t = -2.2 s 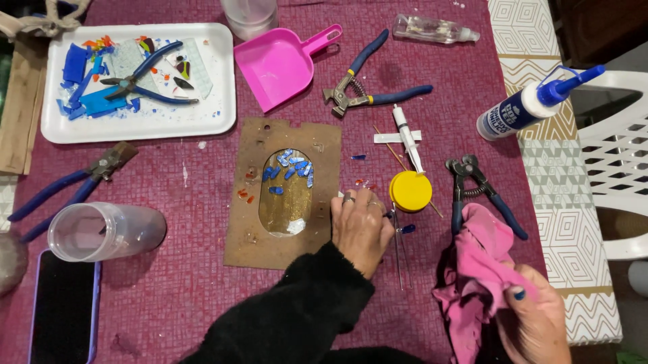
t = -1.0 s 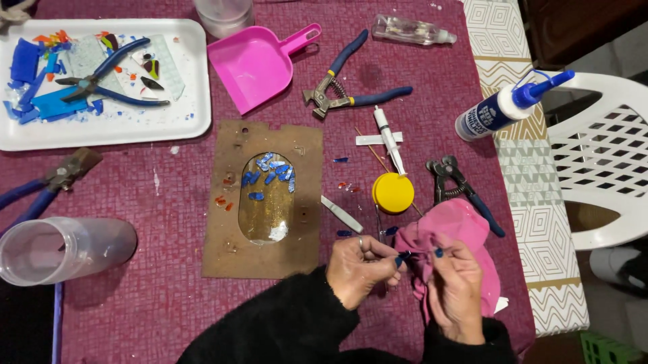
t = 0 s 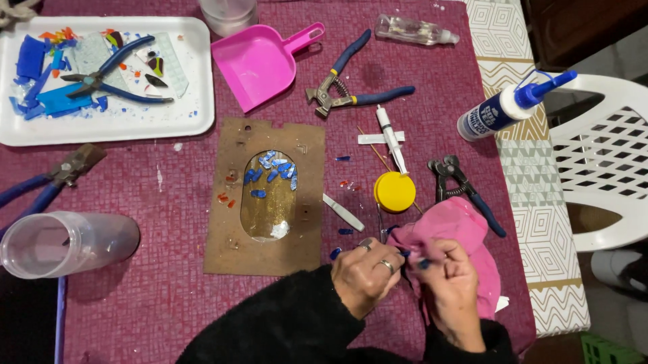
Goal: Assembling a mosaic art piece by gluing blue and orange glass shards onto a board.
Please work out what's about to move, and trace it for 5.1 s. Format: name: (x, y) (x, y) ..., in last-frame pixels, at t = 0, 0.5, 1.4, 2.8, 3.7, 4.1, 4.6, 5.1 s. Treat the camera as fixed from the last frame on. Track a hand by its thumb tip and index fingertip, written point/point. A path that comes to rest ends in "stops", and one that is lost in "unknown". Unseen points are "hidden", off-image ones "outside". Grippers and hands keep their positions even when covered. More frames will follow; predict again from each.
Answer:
pink cloth: (456, 246) (459, 257) (441, 266) (455, 250) (460, 243) (452, 250) (396, 251) (396, 251)
white glue syringe: (391, 140) (391, 140) (391, 140) (391, 140) (391, 140) (391, 140) (381, 133) (456, 148)
blue glass shard: (405, 254) (353, 226) (325, 242) stops
blue glass shard: (392, 230) (392, 230) hidden (408, 247) (406, 248) (407, 256) (273, 229) (212, 198)
left hand: (402, 268)/(399, 262) (343, 235)/(345, 228) (397, 235)/(395, 231) (394, 249)/(393, 246) (399, 257)/(396, 255) (394, 262)/(399, 239) (270, 230)/(285, 217) (203, 202)/(207, 185)
right hand: (425, 265)/(431, 248) (486, 250)/(495, 251) (500, 257)/(482, 260) (430, 250)/(427, 239) (417, 254)/(417, 243) (460, 251)/(469, 233) (400, 164)/(375, 138) (380, 147)/(385, 146)

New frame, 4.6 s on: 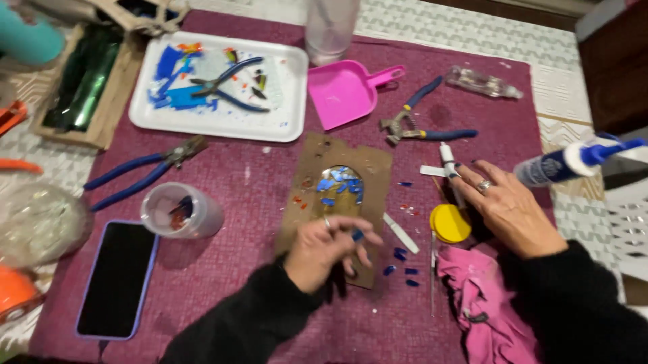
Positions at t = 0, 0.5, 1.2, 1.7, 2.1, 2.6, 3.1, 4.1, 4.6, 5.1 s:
white glue syringe: (452, 172) (538, 197) (423, 232) (417, 231) (419, 230) (422, 231) (413, 234) (467, 218) (464, 231) (472, 241)
blue glass shard: (358, 235) (313, 197) (299, 188) (294, 185) (294, 186) (304, 192) (303, 194) (340, 242) (342, 248) (340, 248)
left hand: (354, 236)/(368, 228) (301, 199)/(305, 186) (289, 195)/(285, 177) (282, 190)/(276, 185) (284, 192)/(277, 186) (292, 198)/(286, 190) (289, 201)/(290, 186) (330, 244)/(331, 237) (333, 252)/(333, 246) (332, 252)/(326, 248)
right hand: (476, 202)/(456, 175) (479, 181)/(482, 181) (444, 200)/(410, 220) (429, 202)/(408, 223) (432, 200)/(410, 222) (435, 199)/(415, 223) (424, 197)/(404, 224) (526, 207)/(463, 212) (515, 207)/(459, 216) (403, 222)/(411, 217)

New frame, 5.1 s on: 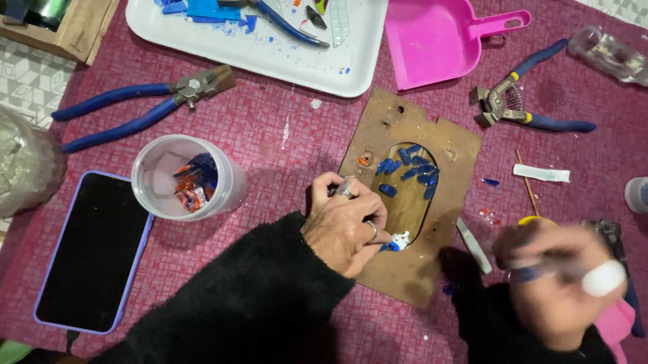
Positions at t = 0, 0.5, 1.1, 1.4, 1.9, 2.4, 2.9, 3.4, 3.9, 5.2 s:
white glue syringe: (567, 273) (420, 283) (409, 275) (408, 277) (411, 281) (408, 279) (488, 305) (620, 243) (568, 227) (480, 241)
left hand: (383, 251)/(378, 247) (361, 249)/(369, 249) (372, 254)/(365, 250) (372, 252)/(375, 246) (370, 256)/(405, 196) (368, 251)/(407, 201) (362, 244)/(397, 201) (382, 205)/(399, 190) (364, 202)/(399, 185) (381, 236)/(412, 212)
right hand: (523, 252)/(528, 245) (409, 289)/(395, 260) (407, 282)/(397, 252) (403, 281)/(396, 252) (403, 290)/(400, 258) (401, 287)/(398, 258) (496, 294)/(492, 263) (580, 233)/(585, 207) (513, 228)/(525, 199) (467, 265)/(467, 235)

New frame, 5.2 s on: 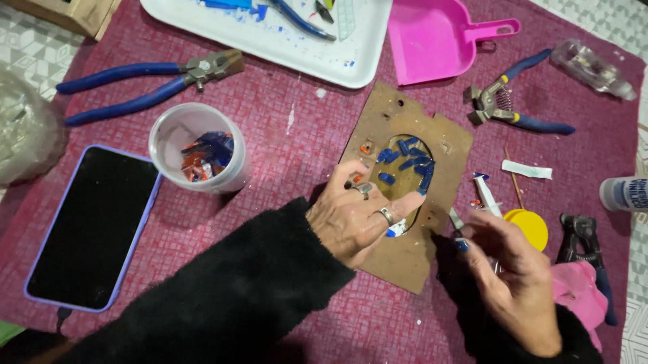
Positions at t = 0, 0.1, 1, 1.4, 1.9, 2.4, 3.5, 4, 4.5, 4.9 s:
left hand: (385, 224)/(417, 198) (387, 232)/(418, 199) (383, 217)/(416, 199) (381, 218)/(408, 191) (379, 218)/(404, 192) (370, 224)/(403, 188) (365, 225)/(401, 184) (366, 226)/(401, 183) (368, 233)/(402, 192) (369, 233)/(402, 191)
right hand: (464, 254)/(465, 225) (461, 245)/(461, 218) (416, 225)/(414, 216) (407, 226)/(404, 216) (404, 226)/(402, 213) (430, 247)/(404, 230) (421, 254)/(397, 234) stops

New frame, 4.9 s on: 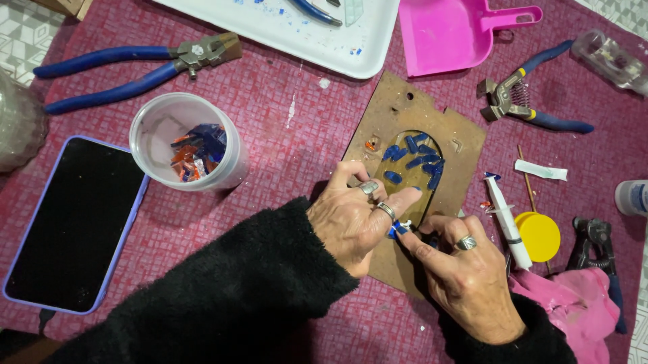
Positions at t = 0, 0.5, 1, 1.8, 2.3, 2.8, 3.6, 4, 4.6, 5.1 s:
blue glass shard: hidden hidden hidden (467, 255) (467, 255) (467, 255) (467, 255) (467, 255) (467, 255) (395, 255)
left hand: (374, 232)/(412, 190) (370, 229)/(414, 181) (368, 231)/(414, 181) (381, 196)/(416, 173) (373, 192)/(424, 176) (380, 211)/(418, 188) (390, 235)/(436, 210) (398, 238)/(440, 218) (381, 249)/(434, 220) (395, 247)/(436, 221)
right hand: (425, 258)/(399, 233) (427, 252)/(406, 234) (423, 256)/(400, 232) (530, 253)/(529, 242) (504, 259)/(500, 242) (470, 254)/(469, 241) (417, 254)/(418, 234) (418, 253)/(420, 237) (427, 268)/(431, 258) (412, 270)/(414, 256)

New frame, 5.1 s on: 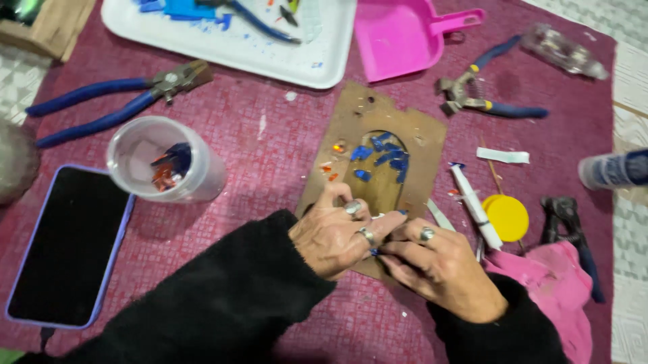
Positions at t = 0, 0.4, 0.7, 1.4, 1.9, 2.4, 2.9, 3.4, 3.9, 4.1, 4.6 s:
blue glass shard: (374, 252) (382, 247) (379, 235) (370, 203) (370, 203) (374, 209) (378, 214) (381, 219) (376, 221) (375, 222) (370, 222)
left hand: (369, 243)/(399, 213) (375, 258)/(397, 225) (384, 253)/(401, 226) (351, 204)/(368, 191) (339, 190)/(361, 156) (347, 203)/(371, 167) (353, 214)/(376, 178) (357, 213)/(379, 185) (357, 214)/(377, 188) (360, 214)/(378, 188) (354, 224)/(380, 182)
right hand: (388, 264)/(387, 250) (397, 277)/(389, 255) (403, 264)/(397, 250) (461, 224)/(459, 214) (389, 211)/(387, 198) (390, 199)/(389, 186) (404, 215)/(399, 213) (396, 216)/(392, 211) (389, 216)/(384, 208) (386, 218)/(382, 209) (408, 216)/(403, 199)

